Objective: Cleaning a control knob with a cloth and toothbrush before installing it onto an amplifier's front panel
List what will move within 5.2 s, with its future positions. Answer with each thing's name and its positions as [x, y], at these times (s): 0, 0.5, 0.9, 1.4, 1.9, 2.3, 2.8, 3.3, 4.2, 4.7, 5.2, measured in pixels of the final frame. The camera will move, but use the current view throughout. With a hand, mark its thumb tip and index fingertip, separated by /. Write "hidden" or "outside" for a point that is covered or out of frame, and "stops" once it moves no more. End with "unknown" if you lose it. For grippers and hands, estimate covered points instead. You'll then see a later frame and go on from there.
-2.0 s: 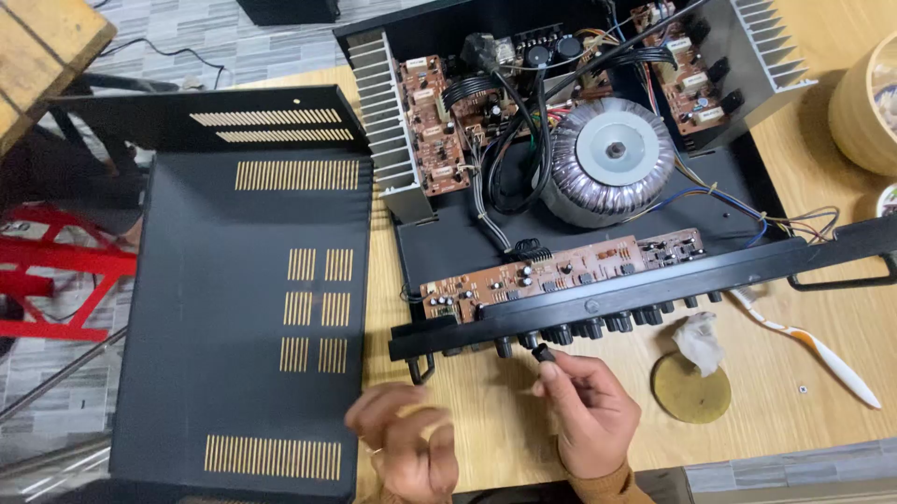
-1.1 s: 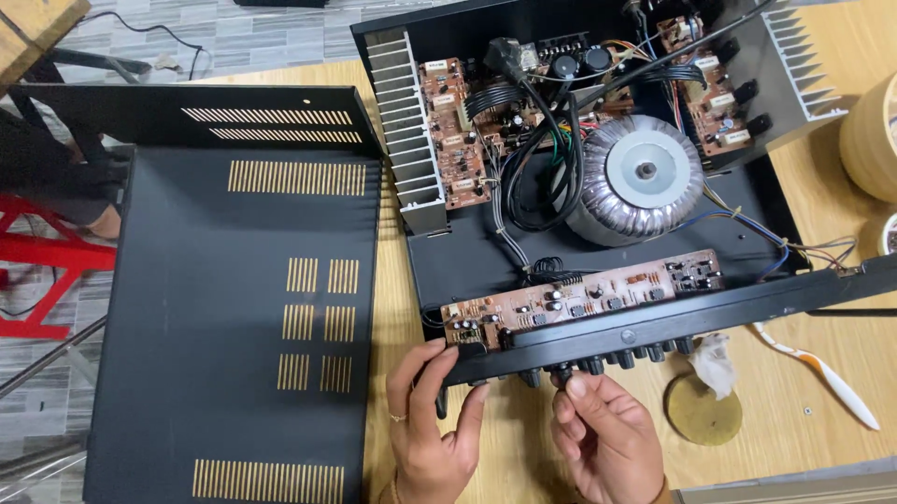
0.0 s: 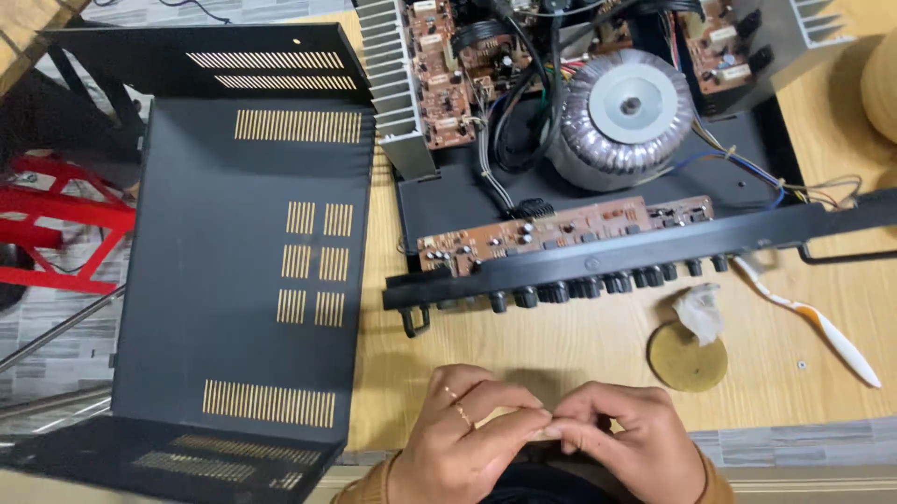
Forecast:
left hand: [543, 419]/[543, 416] outside outside outside outside outside outside outside [501, 372]/[525, 359] [493, 296]/[509, 297] [498, 323]/[521, 338]
right hand: [551, 429]/[558, 432] outside outside outside outside outside outside outside [615, 417]/[612, 422] [608, 399]/[607, 406] [714, 337]/[721, 330]

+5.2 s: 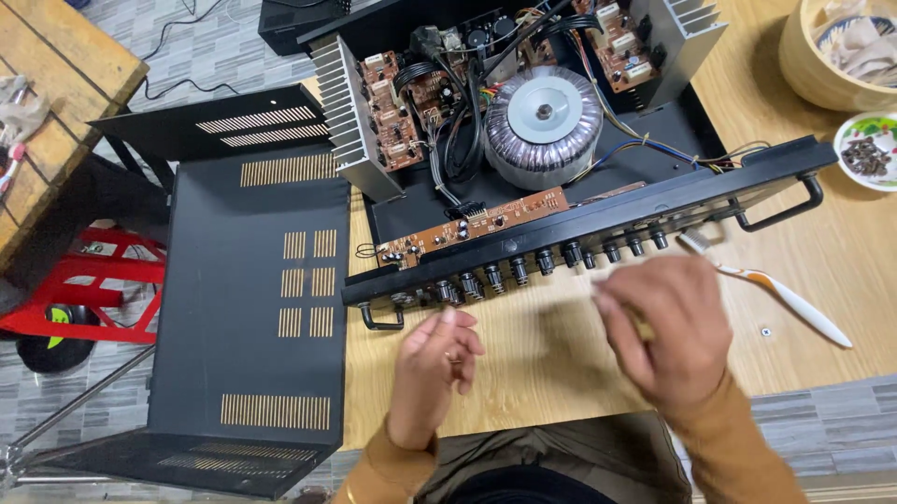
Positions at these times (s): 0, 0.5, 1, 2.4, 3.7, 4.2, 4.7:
black control knob: hidden hidden hidden [463, 370] [441, 389] [443, 391] hidden
small grey-white cloth: [653, 290] [653, 290] [653, 290] [599, 306] [504, 324] [481, 372] [473, 397]
round yellowish disc: hidden hidden hidden [593, 326] [545, 329] stops
left hand: [451, 316]/[474, 328] [468, 300]/[483, 297] [469, 297]/[485, 294] [465, 382]/[472, 365] [444, 396]/[449, 378] [442, 401]/[451, 372] [459, 415]/[463, 416]
right hand: [602, 294]/[606, 287] [533, 197]/[541, 199] [529, 199]/[538, 202] [615, 311]/[605, 313] [502, 334]/[514, 322] [491, 379]/[487, 365] [475, 412]/[475, 402]

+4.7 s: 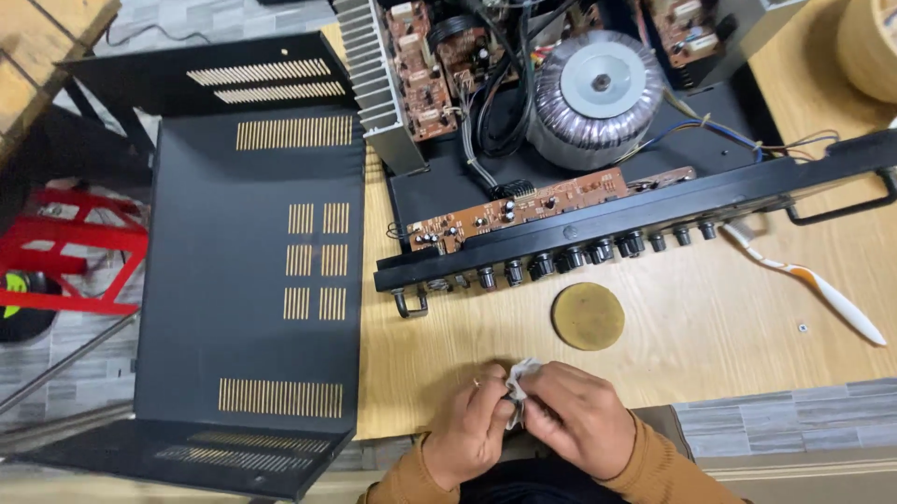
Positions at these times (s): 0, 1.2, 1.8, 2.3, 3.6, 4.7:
small grey-white cloth: [520, 388] [560, 419] [552, 418] [569, 422] [571, 444] [564, 439]
left hand: [505, 406]/[503, 406] [562, 438]/[541, 412] [537, 411]/[541, 436] [536, 416]/[541, 453] [559, 445]/[547, 449] [539, 413]/[530, 455]
right hand: [525, 405]/[520, 393] [553, 427]/[575, 426] [559, 433]/[573, 434] [581, 428]/[581, 426] [574, 467]/[588, 452] [566, 447]/[566, 437]

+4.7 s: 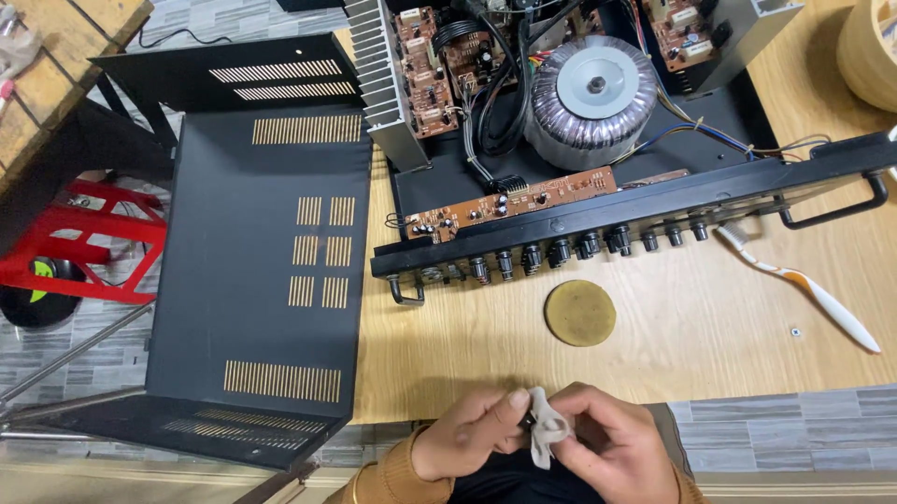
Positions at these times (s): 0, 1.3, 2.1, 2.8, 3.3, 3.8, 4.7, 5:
black control knob: [527, 420] [537, 411] [546, 418] [553, 420] [560, 435] [551, 415] [550, 420] [558, 433]
small grey-white cloth: [545, 426] [580, 438] [566, 421] [571, 424] [583, 437] [567, 425] [569, 417] [576, 438]
left hand: [521, 398]/[512, 439] [530, 386]/[518, 441] [544, 432]/[533, 419] [546, 415]/[534, 427] [568, 458]/[546, 423] [553, 426]/[533, 419] [562, 431]/[541, 408] [569, 434]/[541, 434]
right hand: [546, 432]/[547, 423] [567, 472]/[577, 450] [555, 432]/[559, 415] [564, 433]/[563, 418] [574, 442]/[575, 427] [557, 432]/[557, 417] [567, 425]/[560, 412] [566, 434]/[565, 432]

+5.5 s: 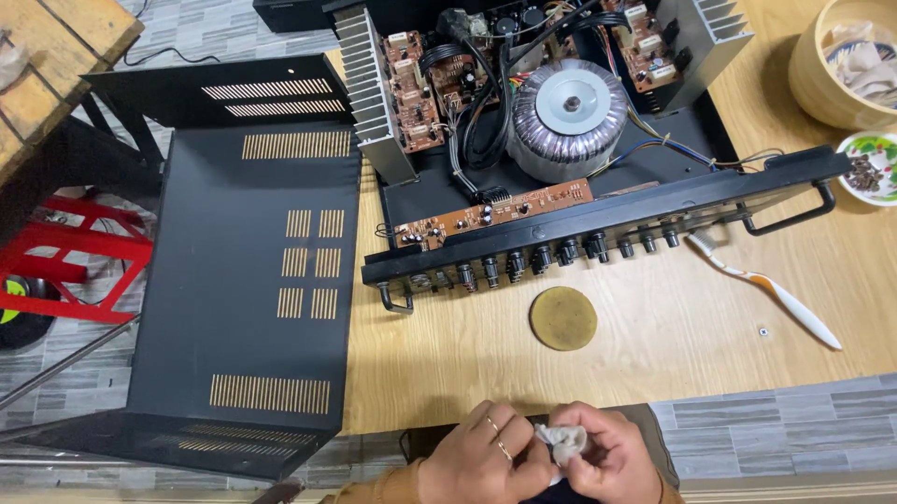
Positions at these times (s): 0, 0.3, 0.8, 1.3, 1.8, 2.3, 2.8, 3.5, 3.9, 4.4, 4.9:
black control knob: [540, 437] [538, 440] [531, 422] [526, 436] [525, 436] [522, 442] [519, 432] [537, 436] [540, 426] [497, 395] [479, 383]
small grey-white cloth: [562, 442] [551, 434] [549, 422] [551, 434] [540, 445] [562, 425] [556, 428] [555, 434] [569, 421] [613, 305] [613, 305]
white and orange toothbrush: [768, 284] [768, 284] [768, 284] [768, 284] [768, 284] [768, 284] [768, 284] [768, 284] [768, 284] [768, 284] [828, 341]
left hand: [541, 445]/[535, 448] [539, 446]/[527, 437] [530, 436]/[523, 412] [525, 449]/[523, 422] [524, 448]/[525, 425] [520, 448]/[524, 431] [523, 446]/[510, 424] [529, 436]/[531, 431] [540, 439]/[523, 438] [499, 408]/[491, 368] [487, 395]/[476, 355]
right hand: [563, 458]/[553, 440] [555, 445]/[548, 440] [543, 421]/[533, 409] [546, 451]/[547, 420] [539, 461]/[531, 437] [562, 426]/[551, 418] [557, 436]/[545, 419] [552, 439]/[547, 416] [571, 423]/[563, 398] [694, 320]/[694, 321] [832, 358]/[831, 355]

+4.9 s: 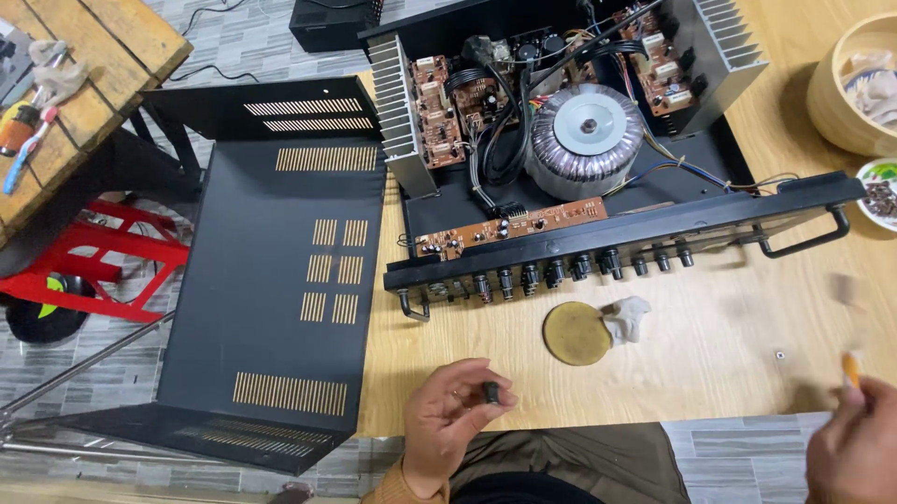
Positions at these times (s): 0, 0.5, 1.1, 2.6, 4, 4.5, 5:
black control knob: [492, 392] [469, 387] [474, 381] [522, 423] [501, 422] [490, 405] [489, 397]
white and orange toothbrush: [851, 370] [528, 451] [529, 438] [573, 413] [556, 456] [540, 447] [531, 457]
left hand: [499, 404]/[490, 365] [477, 400]/[474, 379] [490, 397]/[498, 380] [534, 431]/[531, 407] [519, 437]/[511, 407] [491, 419]/[508, 395] [489, 412]/[508, 394]
right hand: [856, 389]/[855, 385] [546, 461]/[520, 433] [537, 449]/[524, 414] [539, 442]/[535, 426] [556, 461]/[535, 440] [541, 453]/[527, 434] [535, 465]/[521, 445]

